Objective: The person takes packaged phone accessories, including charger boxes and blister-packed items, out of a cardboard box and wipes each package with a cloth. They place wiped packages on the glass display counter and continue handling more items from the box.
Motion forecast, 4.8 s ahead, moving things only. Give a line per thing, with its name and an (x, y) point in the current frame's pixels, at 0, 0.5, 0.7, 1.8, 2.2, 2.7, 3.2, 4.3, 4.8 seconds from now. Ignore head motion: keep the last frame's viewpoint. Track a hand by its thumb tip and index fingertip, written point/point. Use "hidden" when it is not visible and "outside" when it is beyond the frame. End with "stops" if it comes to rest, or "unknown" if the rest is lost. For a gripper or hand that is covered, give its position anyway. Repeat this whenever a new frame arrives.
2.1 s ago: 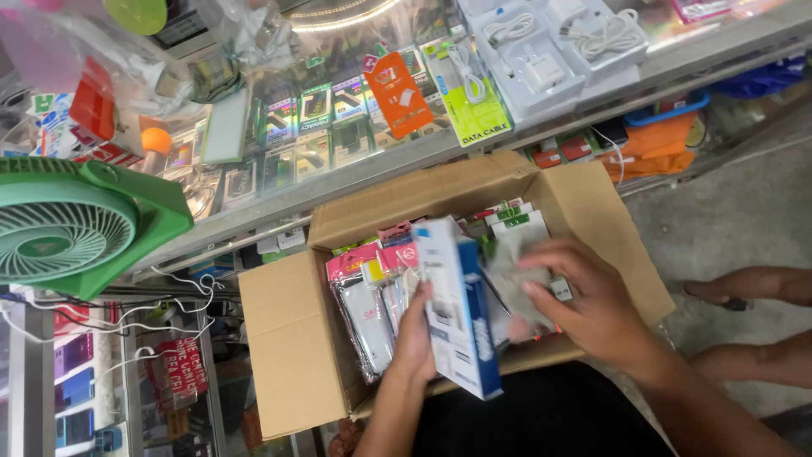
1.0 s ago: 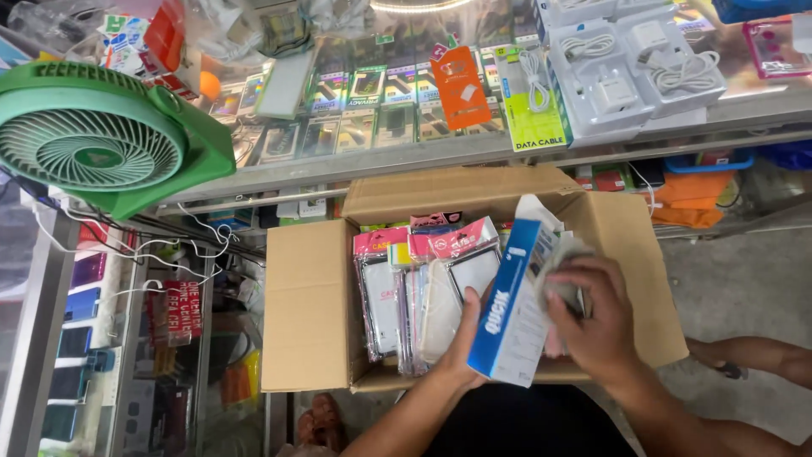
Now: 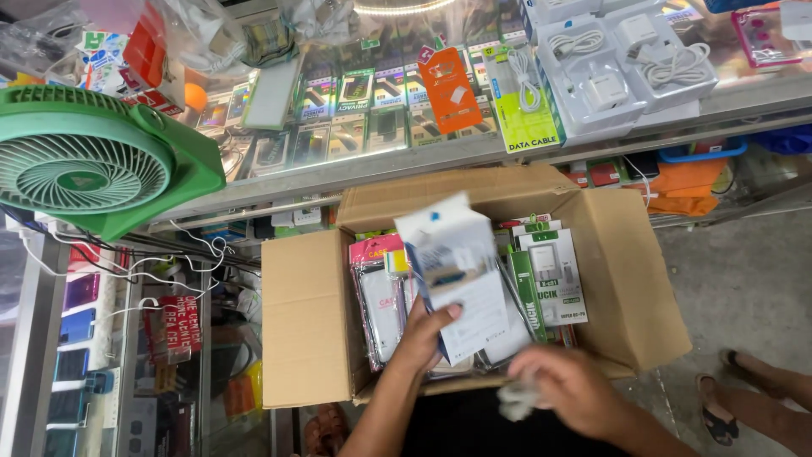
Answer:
blue and white charger box: (457, 282) (525, 330) (523, 336) (501, 399) (502, 400) (506, 397) (553, 403) (469, 377) (462, 375)
white tray with charger and cable: hidden hidden hidden hidden hidden hidden hidden (608, 350) (632, 322)
gray and pink wiping cloth: (519, 399) (567, 379) (592, 369) (579, 436) (584, 433) (601, 432) (633, 441) (689, 387) (695, 378)
left hand: (455, 310)/(458, 274) (501, 359)/(498, 315) (516, 377)/(498, 328) (491, 381)/(511, 361) (504, 371)/(526, 360) (526, 368)/(544, 368) outside/(565, 348) (480, 391)/(500, 358) (446, 399)/(496, 352)
right hand: (539, 391)/(527, 393) (585, 357)/(568, 335) (581, 352)/(567, 328) (553, 414)/(526, 368) (558, 429)/(542, 378) (584, 415)/(568, 399) (618, 429)/(625, 414) (667, 375)/(643, 329) (688, 340)/(662, 306)

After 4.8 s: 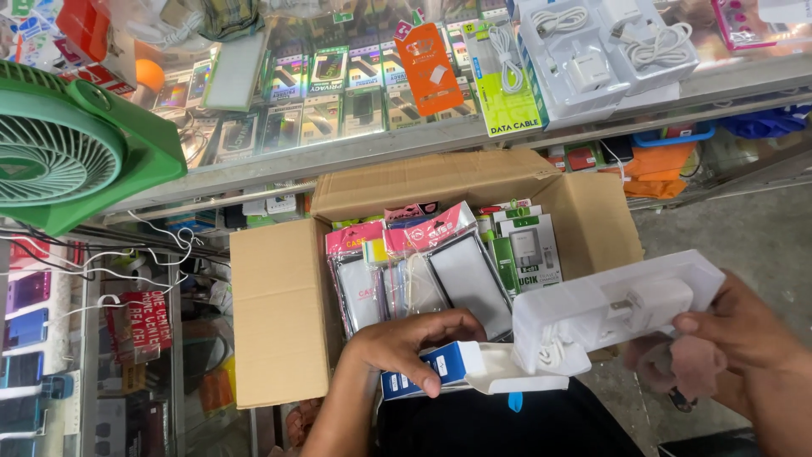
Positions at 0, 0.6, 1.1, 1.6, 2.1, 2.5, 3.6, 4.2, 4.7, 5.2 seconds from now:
blue and white charger box: (450, 368) (426, 273) (438, 93) (443, 85) (454, 85) (445, 78) (443, 77) (690, 84) (751, 123) (710, 80)
white tray with charger and cable: (618, 308) (629, 277) (600, 288) (600, 296) (593, 301) (582, 296) (579, 304) (692, 318) (750, 212) (800, 121)
gray and pink wiping cloth: (679, 363) (642, 373) (617, 386) (618, 391) (611, 395) (605, 394) (602, 404) (700, 427) (742, 307) (774, 218)
left hand: (435, 394)/(484, 343) (381, 256)/(421, 244) (457, 57)/(373, 26) (446, 67)/(389, 33) (455, 68)/(419, 41) (451, 60)/(402, 29) (441, 55)/(407, 55) (670, 25)/(665, 19) (751, 88)/(714, 89) (719, 95)/(699, 107)
right hand: (674, 326)/(648, 292) (675, 305)/(610, 309) (658, 320)/(621, 309) (654, 329)/(619, 320) (647, 333)/(611, 327) (636, 328)/(601, 323) (634, 337)/(594, 333) (716, 449)/(665, 413) unknown

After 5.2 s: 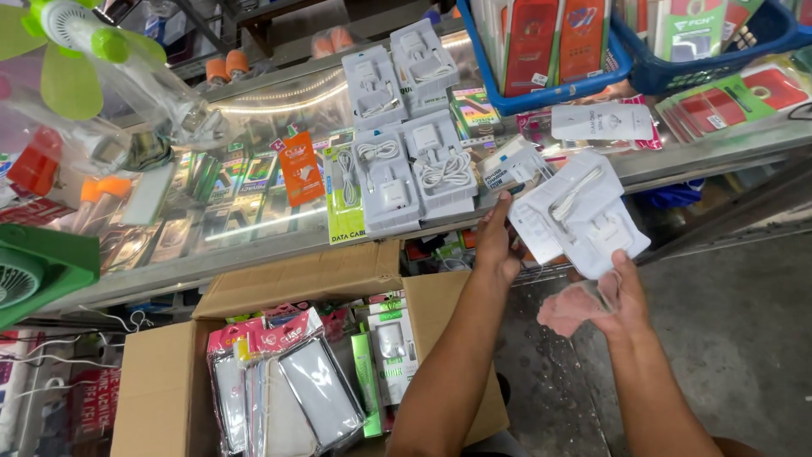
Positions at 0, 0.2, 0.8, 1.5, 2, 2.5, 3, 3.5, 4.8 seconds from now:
blue and white charger box: (520, 178) (522, 182) (527, 195) (503, 182) (499, 176) (495, 176) (493, 163) stops
white tray with charger and cable: (581, 216) (551, 213) (604, 226) (557, 222) (569, 237) (583, 268) (559, 268) (398, 304) (111, 426)
gray and pink wiping cloth: (577, 306) (553, 298) (603, 320) (559, 308) (570, 324) (588, 351) (569, 359) (429, 378) (191, 418)
left hand: (507, 197)/(505, 204) (519, 227)/(521, 217) (515, 201)/(533, 204) (494, 231)/(531, 227) (508, 230)/(497, 221) (487, 224)/(497, 223) (460, 260)/(492, 247) (394, 329)/(367, 294) outside/(98, 382)
right hand: (617, 255)/(589, 236) (587, 245)/(564, 229) (640, 259)/(601, 239) (591, 254)/(560, 235) (602, 271)/(576, 256) (616, 299)/(590, 287) (596, 302)/(573, 291) (431, 349)/(434, 324) (203, 450)/(184, 426)

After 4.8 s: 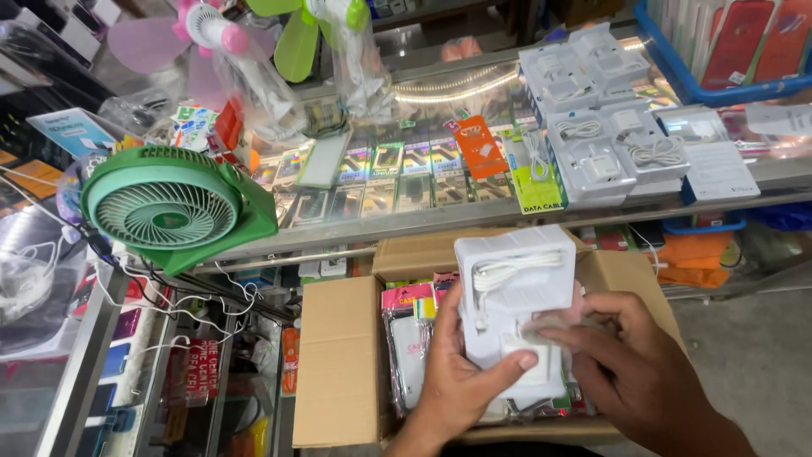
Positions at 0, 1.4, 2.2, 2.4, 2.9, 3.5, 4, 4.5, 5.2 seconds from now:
white tray with charger and cable: (516, 311) (564, 313) (563, 323) (560, 321) (573, 318) (572, 312) (580, 316) (554, 401) (509, 287)
gray and pink wiping cloth: (558, 324) (587, 303) (638, 300) (592, 315) (600, 334) (571, 280) (634, 272) (643, 328) (575, 336)
left hand: (529, 355)/(478, 271) (567, 355)/(526, 283) (567, 373)/(538, 294) (566, 370)/(539, 296) (570, 361)/(548, 291) (566, 351)/(556, 300) (567, 357)/(559, 297) (508, 406)/(545, 358) (503, 312)/(523, 294)
right hand: (574, 358)/(556, 330) (577, 356)/(573, 309) (648, 321)/(643, 307) (605, 351)/(576, 321) (616, 345)/(603, 321) (585, 304)/(582, 282) (627, 240)/(629, 225) (630, 312)/(612, 304) (564, 336)/(564, 327)

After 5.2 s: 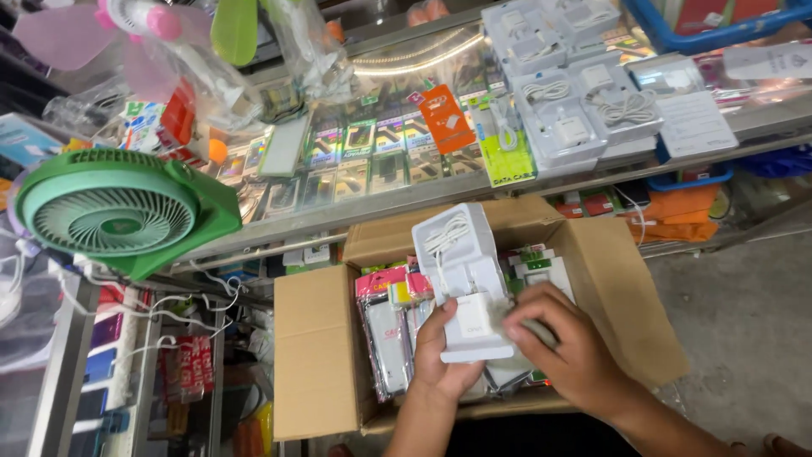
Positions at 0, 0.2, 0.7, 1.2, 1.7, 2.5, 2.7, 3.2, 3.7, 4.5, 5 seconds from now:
white tray with charger and cable: (463, 282) (502, 305) (485, 282) (515, 264) (543, 275) (469, 283) (473, 287) (454, 280) (457, 271) (463, 289) (491, 295)
gray and pink wiping cloth: (523, 330) (561, 370) (546, 359) (554, 329) (611, 314) (502, 361) (502, 365) (518, 406) (492, 366) (494, 371) (507, 307)
left hand: (457, 308)/(479, 286) (481, 323)/(500, 293) (483, 308)/(477, 273) (499, 297)/(477, 247) (513, 289)/(549, 269) (459, 302)/(494, 266) (464, 305)/(493, 268) (462, 320)/(467, 263) (463, 306)/(466, 259) (426, 299)/(480, 256) (477, 328)/(514, 291)
right hand: (512, 331)/(513, 321) (533, 307)/(534, 301) (554, 305)/(551, 297) (551, 323)/(554, 312) (611, 303)/(608, 287) (501, 353)/(502, 340) (499, 365)/(491, 353) (503, 366)/(484, 342) (495, 365)/(481, 340) (524, 373)/(501, 351) (523, 331)/(503, 300)

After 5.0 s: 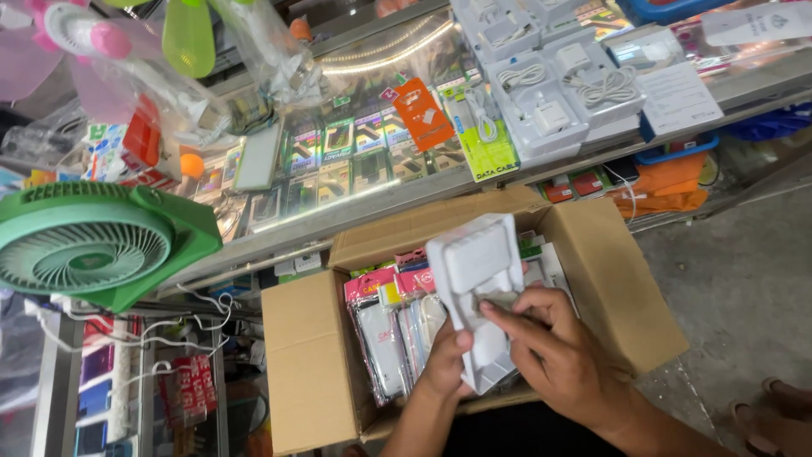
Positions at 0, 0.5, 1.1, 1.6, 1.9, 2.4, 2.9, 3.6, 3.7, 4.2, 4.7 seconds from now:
white tray with charger and cable: (480, 298) (480, 293) (498, 305) (478, 294) (475, 281) (656, 159) (701, 58) (675, 60) (669, 64) stops
gray and pink wiping cloth: (497, 311) (514, 351) (560, 360) (554, 328) (559, 376) (682, 268) (753, 176) (700, 183) (694, 192) (646, 311) (555, 321)
left hand: (467, 335)/(505, 289) (479, 304)/(486, 263) (507, 331)/(504, 290) (490, 321)/(476, 290) (481, 305)/(468, 276) (551, 246)/(550, 217) (462, 276)/(466, 253) (416, 281)/(422, 260) (427, 291)/(430, 271) (440, 297)/(406, 273) (446, 313)/(419, 277)
right hand: (516, 335)/(492, 305) (511, 328)/(498, 298) (537, 308)/(532, 296) (531, 316)/(528, 300) (525, 340)/(514, 309) (694, 202)/(664, 206) (733, 86)/(717, 99) (672, 137)/(714, 111) (666, 139)/(709, 114) (662, 267)/(661, 266) (546, 295)/(543, 262)

